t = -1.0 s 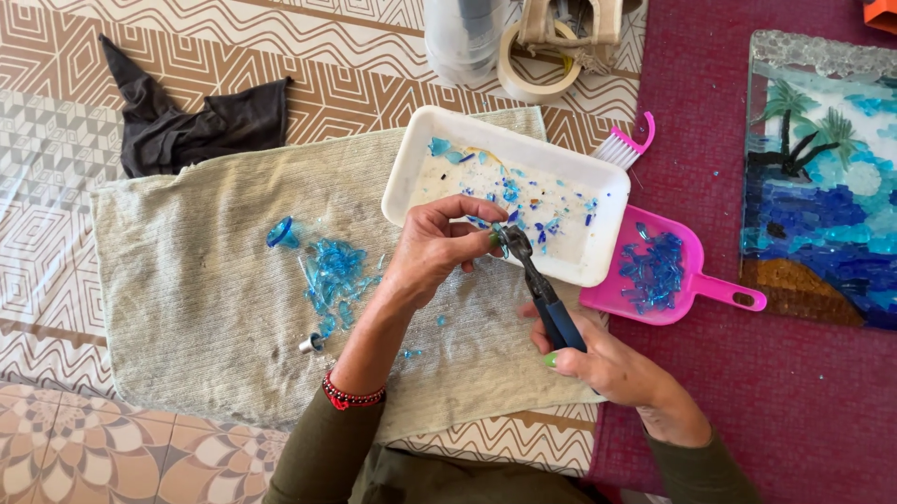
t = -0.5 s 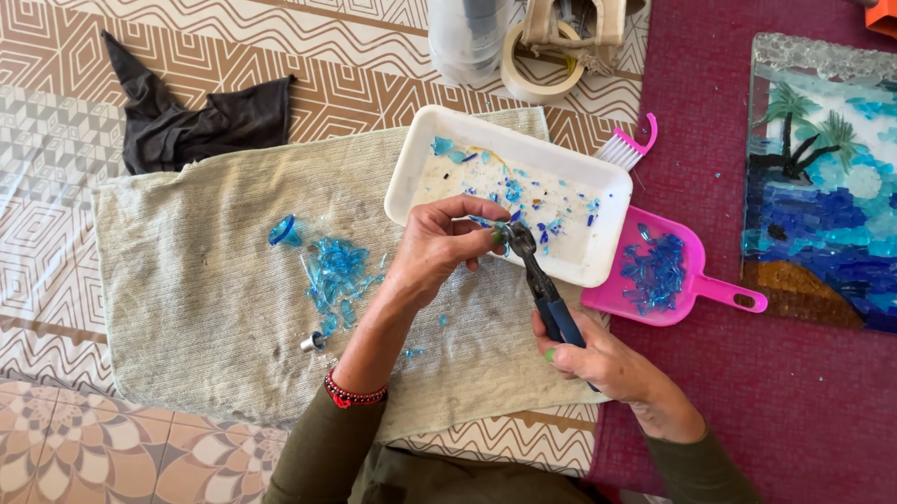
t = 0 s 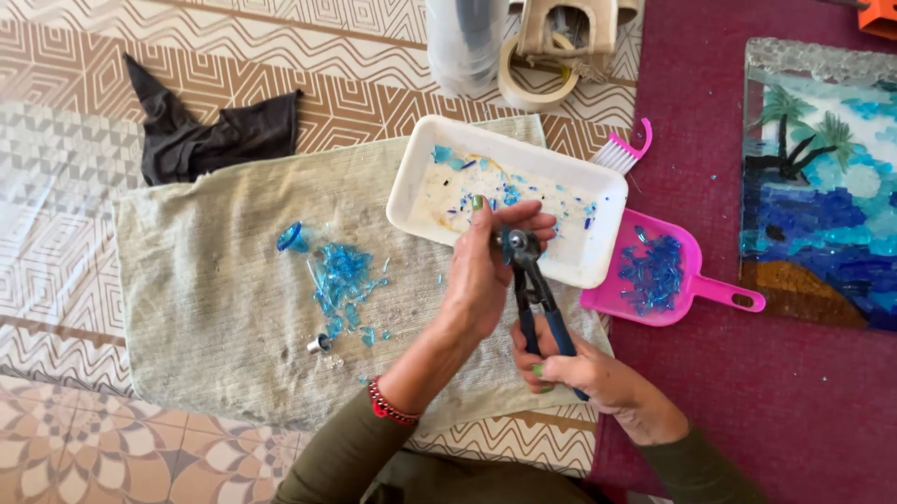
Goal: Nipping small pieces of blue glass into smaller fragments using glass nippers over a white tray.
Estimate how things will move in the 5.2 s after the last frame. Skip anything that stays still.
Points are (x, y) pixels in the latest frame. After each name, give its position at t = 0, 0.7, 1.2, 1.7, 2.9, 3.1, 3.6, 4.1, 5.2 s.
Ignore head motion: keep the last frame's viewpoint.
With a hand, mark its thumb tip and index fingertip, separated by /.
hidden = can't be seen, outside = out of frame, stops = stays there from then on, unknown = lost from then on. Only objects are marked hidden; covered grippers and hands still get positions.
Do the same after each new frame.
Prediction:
glass nippers with dark blue handles: (533, 295) (522, 293) (521, 290) (522, 290) (620, 245) (626, 240) (567, 213) (662, 205) (745, 288)
blue glass sliver: hidden hidden hidden hidden (517, 249) (523, 249) (524, 250) (550, 233) hidden
left hand: (480, 203)/(535, 206) (481, 202)/(522, 221) (485, 202)/(521, 224) (485, 202)/(519, 222) (467, 197)/(541, 173) (460, 202)/(538, 174) (452, 216)/(534, 172) (528, 224)/(543, 216) (664, 250)/(662, 236)
right hand: (536, 371)/(515, 347) (529, 367)/(517, 353) (533, 370)/(519, 355) (526, 374)/(526, 354) (565, 319)/(576, 293) (564, 299)/(588, 279) (521, 270)/(548, 252) (547, 250)/(587, 240) (631, 351)/(636, 311)

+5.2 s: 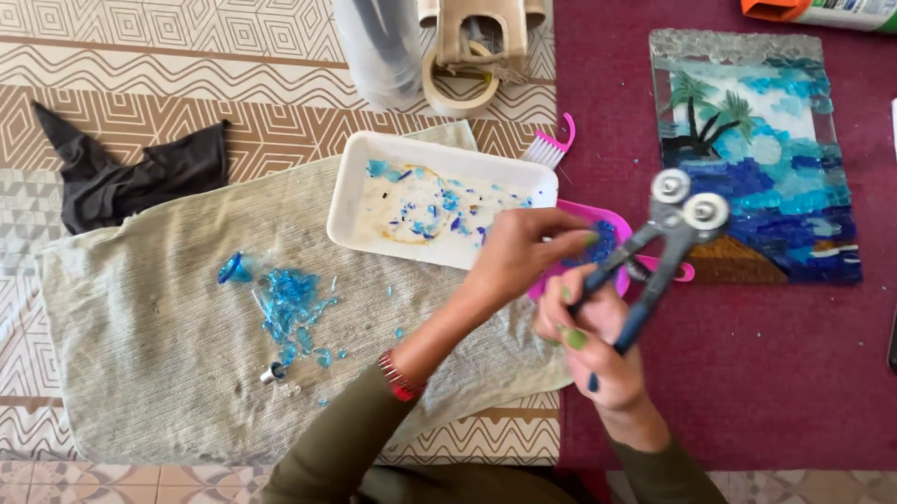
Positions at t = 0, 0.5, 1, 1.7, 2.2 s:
glass nippers with dark blue handles: (652, 262) (619, 199) (557, 202) (570, 193) (573, 194)
small blue glass fragment: hidden (483, 227) (459, 224) (478, 240) (483, 242)
left hand: (586, 235)/(585, 223) (478, 241)/(487, 178) (463, 230)/(454, 175) (481, 247)/(449, 178) (490, 253)/(454, 178)
right hand: (561, 336)/(563, 297) (560, 277)/(566, 245) (505, 271)/(517, 242) (493, 244)/(518, 232) (496, 248)/(522, 236)

